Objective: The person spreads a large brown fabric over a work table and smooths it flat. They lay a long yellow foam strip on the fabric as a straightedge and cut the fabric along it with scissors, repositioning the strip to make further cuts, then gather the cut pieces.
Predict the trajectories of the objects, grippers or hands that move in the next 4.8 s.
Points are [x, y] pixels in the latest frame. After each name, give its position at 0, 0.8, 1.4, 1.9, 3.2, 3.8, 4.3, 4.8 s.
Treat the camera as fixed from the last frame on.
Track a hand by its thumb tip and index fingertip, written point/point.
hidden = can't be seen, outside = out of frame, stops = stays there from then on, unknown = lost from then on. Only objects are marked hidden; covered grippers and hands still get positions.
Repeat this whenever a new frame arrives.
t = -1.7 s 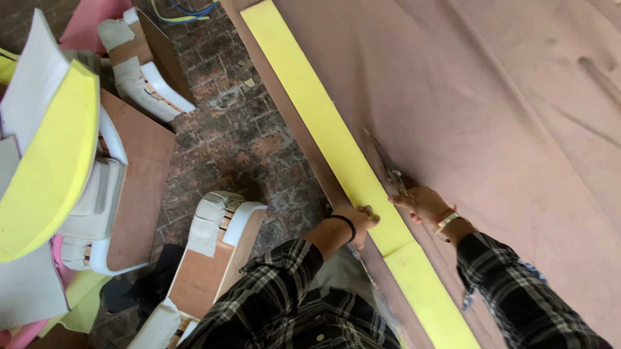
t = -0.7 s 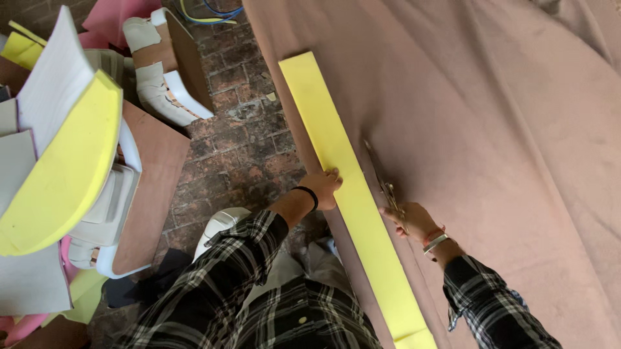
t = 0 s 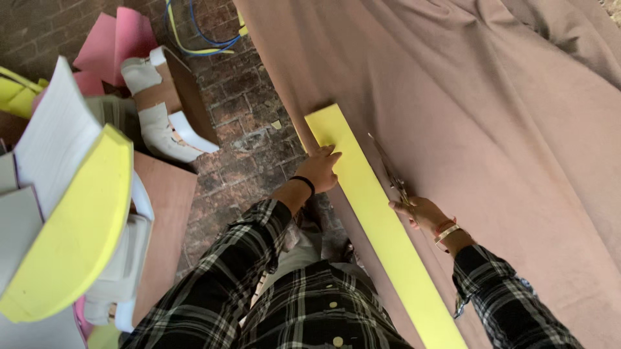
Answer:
large metal scissors: [396, 182] [371, 139] [364, 149] [259, 201] [308, 136] [318, 128] [291, 182] [356, 265]
long yellow foam strip: [390, 238] [377, 217] [391, 281] [391, 281] [391, 281] [391, 281] [391, 281] [409, 339]
large brown fabric: [475, 155] [475, 155] [475, 155] [475, 155] [439, 179] [445, 180] [469, 201] [469, 201]
left hand: [331, 176]/[337, 155] [327, 163]/[332, 157] [294, 122]/[304, 119] [284, 124]/[286, 126] [280, 116]/[282, 123] [279, 108]/[281, 114] [302, 117]/[315, 117] [318, 196]/[356, 184]
right hand: [394, 208]/[405, 218] [367, 158]/[385, 169] [354, 175]/[364, 195] [237, 205]/[237, 217] [286, 135]/[279, 145] [299, 129]/[287, 142] [270, 187]/[265, 197] [325, 258]/[307, 261]

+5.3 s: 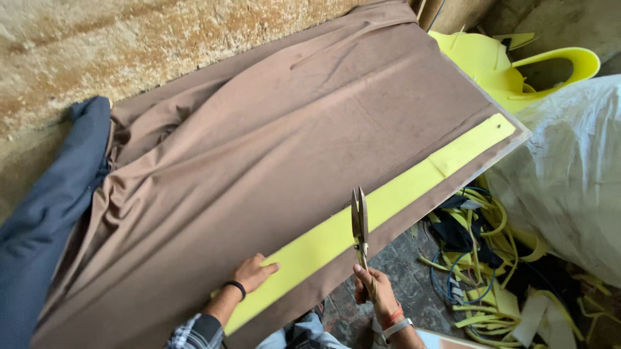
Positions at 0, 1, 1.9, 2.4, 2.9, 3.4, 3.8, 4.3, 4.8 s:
large metal scissors: [361, 242] [336, 259] [333, 262] [295, 278] [245, 317] [225, 319] [207, 301] [199, 290] [170, 273]
long yellow foam strip: [374, 213] [343, 183] [345, 179] [314, 186] [302, 200] stops
large brown fabric: [281, 160] [281, 160] [281, 160] [281, 160] [225, 188] [244, 189] [252, 181] [252, 169] [269, 162]
left hand: [278, 264]/[265, 261] [254, 222]/[248, 228] [257, 224]/[249, 228] [203, 260]/[191, 252] [193, 319]/[189, 309] [200, 325]/[200, 316] [192, 331]/[192, 321] [119, 309]/[125, 301] [107, 295]/[118, 279]
right hand: [358, 266]/[361, 286] [328, 281]/[333, 298] [327, 282]/[331, 297] [297, 304]/[306, 313] [253, 340]/[267, 343] [219, 345]/outside [201, 330]/[214, 343] [189, 314]/[203, 324] [144, 286]/[148, 302]

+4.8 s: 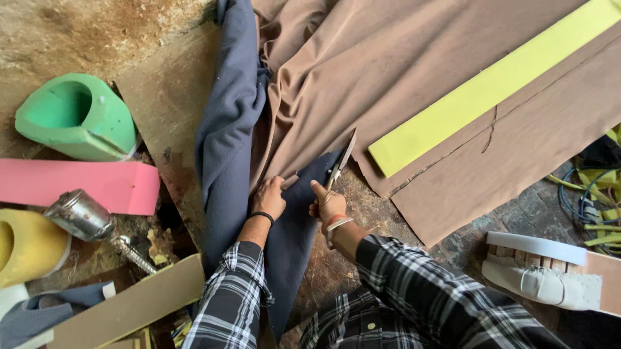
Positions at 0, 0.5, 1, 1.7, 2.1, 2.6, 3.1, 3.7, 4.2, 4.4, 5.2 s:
large metal scissors: [337, 170] [336, 154] [364, 133] [407, 109] [432, 91] [471, 63] [501, 46] [536, 21] [567, 1] outside outside
large brown fabric: [398, 58] [382, 43] stops
left hand: [277, 191]/[282, 178] [277, 194]/[284, 182] [298, 187]/[297, 166] [352, 181]/[340, 139] [386, 159]/[380, 108] [394, 161]/[379, 106] [428, 129]/[413, 75] [471, 117]/[459, 64] [503, 92]/[479, 43] [535, 75]/[529, 18] [596, 32]/outside
right hand: [314, 182]/[319, 196] [316, 150]/[313, 168] [345, 123]/[339, 144] [384, 103]/[378, 120] [415, 84]/[407, 102] [449, 59]/[438, 77] [478, 44]/[468, 64] [509, 25]/[495, 43] [544, 1]/[532, 20] outside/[550, 11] outside

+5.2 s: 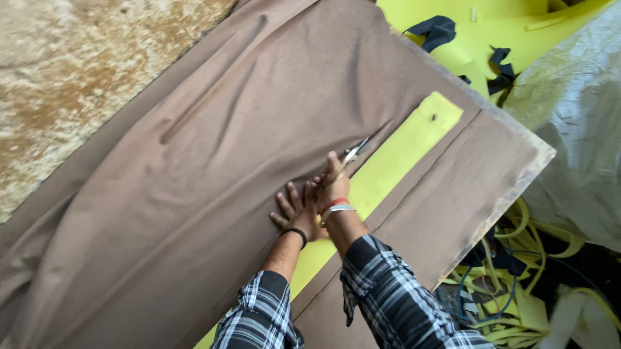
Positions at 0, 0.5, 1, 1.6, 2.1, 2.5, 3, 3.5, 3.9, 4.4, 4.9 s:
large metal scissors: [349, 156] [395, 112] [421, 79] [349, 117] [243, 157] [233, 184] stops
long yellow foam strip: [315, 252] [315, 252] [315, 252] [286, 260] [304, 226] [305, 238] [336, 294] [307, 248] [310, 214] [326, 205] [317, 221]
brown fabric strips with blue backing: hidden hidden hidden [335, 265] [335, 265] [335, 265] [335, 265] [316, 284] [294, 254] [276, 247] [278, 258]
left hand: [336, 236]/[305, 180] [359, 224]/[334, 163] [360, 225]/[331, 164] [351, 218]/[322, 172] [263, 309]/[227, 275] [264, 318]/[242, 286] outside/[244, 342] outside [229, 319]/[224, 318] [234, 295]/[205, 272] [232, 293]/[214, 283]
right hand: [332, 155]/[327, 173] [364, 124]/[354, 143] [385, 98]/[378, 113] [334, 147]/[343, 158] [278, 184]/[275, 168] [324, 251]/[291, 219] [362, 307]/[332, 273] [342, 265]/[319, 233] [363, 230]/[340, 188] [388, 228]/[374, 181] [368, 237]/[350, 194]

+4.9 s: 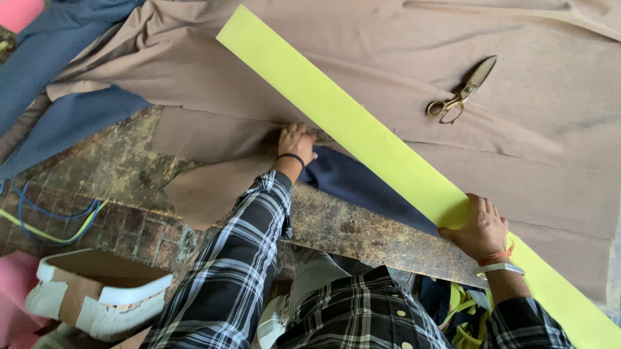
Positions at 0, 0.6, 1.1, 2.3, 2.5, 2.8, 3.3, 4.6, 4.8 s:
long yellow foam strip: [417, 184] [343, 171] [189, 198] outside outside outside outside stops
brown fabric strips with blue backing: [344, 174] [192, 170] [135, 216] outside outside outside outside stops
left hand: [316, 156]/[313, 138] [2, 115]/[1, 109] [100, 219]/[76, 201] outside outside outside outside outside outside
right hand: [440, 230]/[467, 196] [353, 200]/[358, 157] [208, 225]/[196, 179] outside outside outside outside outside outside

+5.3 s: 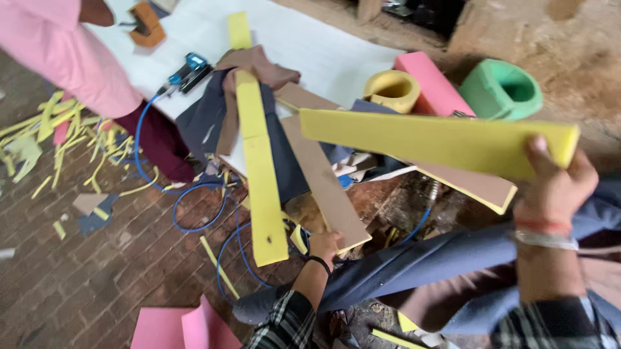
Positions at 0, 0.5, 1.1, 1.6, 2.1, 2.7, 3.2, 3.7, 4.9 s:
large brown fabric: [524, 291] [524, 291] [524, 291] [524, 291] [524, 291] [524, 291] [524, 291] outside outside
short yellow foam-faced board: [432, 141] [543, 321] outside outside outside outside outside stops
short foam-backed brown board: [323, 182] [309, 197] [309, 197] hidden hidden hidden hidden hidden hidden
left hand: [340, 229]/[334, 221] [445, 261]/[450, 261] outside outside outside outside outside outside outside
right hand: [532, 145]/[538, 137] outside outside outside outside outside outside outside outside

